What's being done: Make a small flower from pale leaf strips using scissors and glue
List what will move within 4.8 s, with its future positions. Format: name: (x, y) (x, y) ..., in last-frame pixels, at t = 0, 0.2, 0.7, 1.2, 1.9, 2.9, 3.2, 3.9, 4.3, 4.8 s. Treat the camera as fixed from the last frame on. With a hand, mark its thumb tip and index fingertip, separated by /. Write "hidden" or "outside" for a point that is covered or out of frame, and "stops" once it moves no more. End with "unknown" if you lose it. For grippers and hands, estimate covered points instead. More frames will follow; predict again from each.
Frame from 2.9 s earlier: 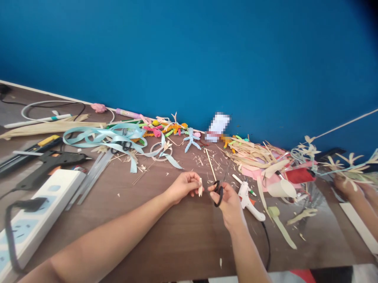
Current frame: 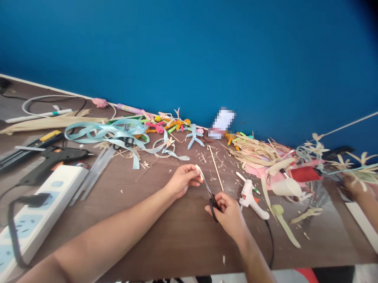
black-handled scissors: (212, 200) (211, 199) (212, 198) (213, 198) (214, 198) (214, 198) (215, 199) (215, 184) (219, 180) (219, 183)
small pale leaf petal: (200, 172) (199, 171) (199, 171) (199, 171) (200, 173) (201, 173) (201, 174) (204, 178) (206, 177) (209, 186)
left hand: (202, 172)/(199, 174) (201, 171)/(199, 174) (202, 171)/(199, 174) (201, 171)/(199, 174) (203, 173)/(200, 175) (203, 173)/(199, 177) (204, 173)/(199, 176) (207, 178)/(203, 180) (204, 176)/(206, 175) (210, 187)/(205, 186)
right hand: (207, 207)/(214, 207) (206, 206)/(214, 207) (207, 205)/(215, 208) (209, 205)/(218, 208) (210, 205)/(218, 206) (210, 204)/(219, 207) (210, 203)/(219, 207) (206, 184)/(211, 182) (209, 184)/(215, 181) (211, 188)/(218, 184)

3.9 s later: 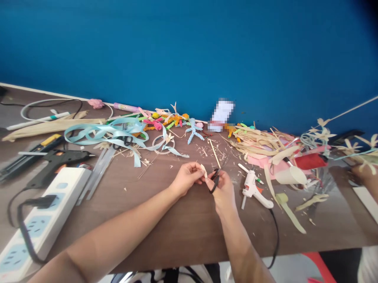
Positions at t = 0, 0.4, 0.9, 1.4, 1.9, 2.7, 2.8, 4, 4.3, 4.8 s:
black-handled scissors: (216, 177) (220, 173) (220, 175) (223, 174) (215, 190) (221, 173) (219, 170) (225, 165) (210, 185) (207, 184)
small pale leaf petal: (204, 171) (207, 170) (210, 179) (210, 176) (207, 170) (210, 174) (211, 174) (203, 167) (199, 163) (199, 163)
left hand: (208, 171)/(204, 173) (205, 169)/(207, 168) (211, 180)/(206, 179) (211, 178)/(210, 178) (207, 171)/(205, 173) (209, 174)/(208, 175) (210, 174)/(210, 174) (206, 168)/(204, 170) (201, 163)/(199, 165) (201, 163)/(198, 165)
right hand: (207, 177)/(212, 175) (211, 177)/(216, 174) (213, 181)/(219, 177) (214, 180)/(219, 175) (209, 198)/(216, 196) (211, 178)/(217, 172) (211, 175)/(215, 170) (216, 167)/(218, 165) (203, 189)/(209, 189) (203, 188)/(210, 192)

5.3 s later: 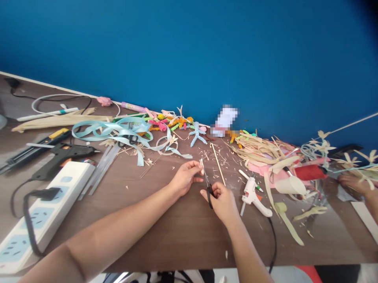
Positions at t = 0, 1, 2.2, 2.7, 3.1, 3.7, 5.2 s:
black-handled scissors: (209, 188) (214, 188) (261, 164) (272, 164) (218, 208) (218, 218) (275, 223)
left hand: (204, 166)/(201, 169) (204, 167)/(200, 169) (216, 193)/(214, 191) (216, 193)/(214, 192) (221, 202)/(220, 197) (223, 204)/(215, 207) (215, 194)/(214, 196)
right hand: (204, 192)/(212, 197) (206, 189)/(214, 196) (254, 169)/(258, 168) (264, 167)/(266, 168) (215, 217)/(222, 220) (212, 222)/(215, 222) (290, 216)/(285, 214)

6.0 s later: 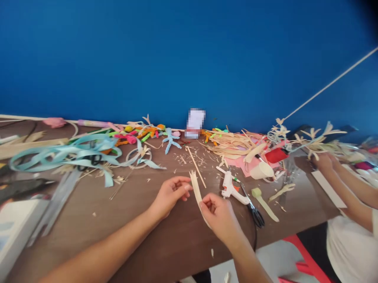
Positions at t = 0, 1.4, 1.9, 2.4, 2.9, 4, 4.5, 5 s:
black-handled scissors: (253, 210) (253, 210) (253, 210) (253, 210) (253, 210) (253, 210) (252, 208) (261, 219)
pale leaf strip with frayed end: (197, 191) (188, 204) (185, 186) (184, 185) (189, 183) (203, 183) (191, 171) (187, 171)
narrow pale leaf strip: hidden hidden (219, 181) (227, 167) (234, 155) stops
left hand: (191, 186)/(191, 182) (189, 185)/(187, 190) (177, 175)/(177, 179) (177, 175)/(175, 178) (181, 178)/(178, 178) (193, 194)/(191, 195) (186, 182)/(185, 183) (184, 181)/(184, 179)
right hand: (203, 204)/(202, 209) (190, 188)/(191, 193) (214, 183)/(214, 186) (298, 165)/(299, 163) (241, 156)/(238, 154) (198, 185)/(200, 193) (256, 215)/(256, 214) (257, 223)/(258, 217)

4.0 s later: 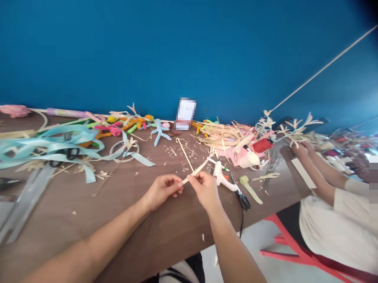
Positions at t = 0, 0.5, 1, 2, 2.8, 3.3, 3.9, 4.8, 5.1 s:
black-handled scissors: (241, 196) (240, 194) (249, 203) (200, 199) (198, 199) (198, 198) (187, 187) (188, 179) (192, 186)
pale leaf strip with frayed end: (195, 173) (183, 162) (181, 162) (180, 180) (180, 181) (180, 180) (172, 172) (176, 174) (173, 172)
left hand: (185, 185)/(183, 186) (177, 173)/(176, 174) (175, 172)/(175, 171) (179, 174)/(182, 181) (182, 181)/(181, 184) (182, 180)/(181, 184) (172, 168)/(171, 171) (177, 174)/(175, 174) (174, 170)/(171, 173)
right hand: (190, 175)/(191, 183) (244, 201)/(244, 200) (245, 207)/(246, 201) (197, 203)/(203, 206) (195, 204)/(202, 205) (196, 204)/(202, 204) (182, 187)/(184, 189) (180, 181)/(185, 178) (187, 188)/(189, 186)

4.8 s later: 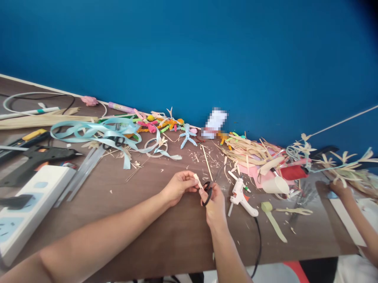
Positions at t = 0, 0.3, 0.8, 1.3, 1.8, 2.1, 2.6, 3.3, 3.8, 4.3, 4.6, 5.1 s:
black-handled scissors: (209, 189) (213, 198) (196, 196) (197, 196) (214, 209) (213, 212) (213, 212) (223, 217) (225, 219) (229, 222) (254, 221) (281, 230)
pale leaf strip with frayed end: (198, 181) (196, 178) (194, 173) (194, 173) (199, 186) (199, 189) (199, 189) (201, 191) (202, 193) (203, 192) (204, 191) (203, 184)
left hand: (200, 181)/(197, 180) (198, 176)/(194, 178) (195, 173)/(193, 176) (194, 174)/(192, 176) (202, 185)/(200, 186) (203, 186)/(199, 190) (203, 188)/(199, 190) (202, 190)/(200, 192) (203, 193)/(199, 195) (204, 193)/(200, 195) (203, 189)/(200, 193) (202, 184)/(203, 187)
right hand: (201, 188)/(206, 187) (208, 198)/(208, 197) (189, 196)/(193, 199) (191, 195)/(195, 202) (207, 212)/(215, 213) (207, 215)/(216, 216) (207, 215)/(218, 217) (217, 223)/(227, 221) (218, 224)/(229, 222) (221, 227)/(233, 226) (240, 223)/(251, 227) (279, 229)/(290, 241)

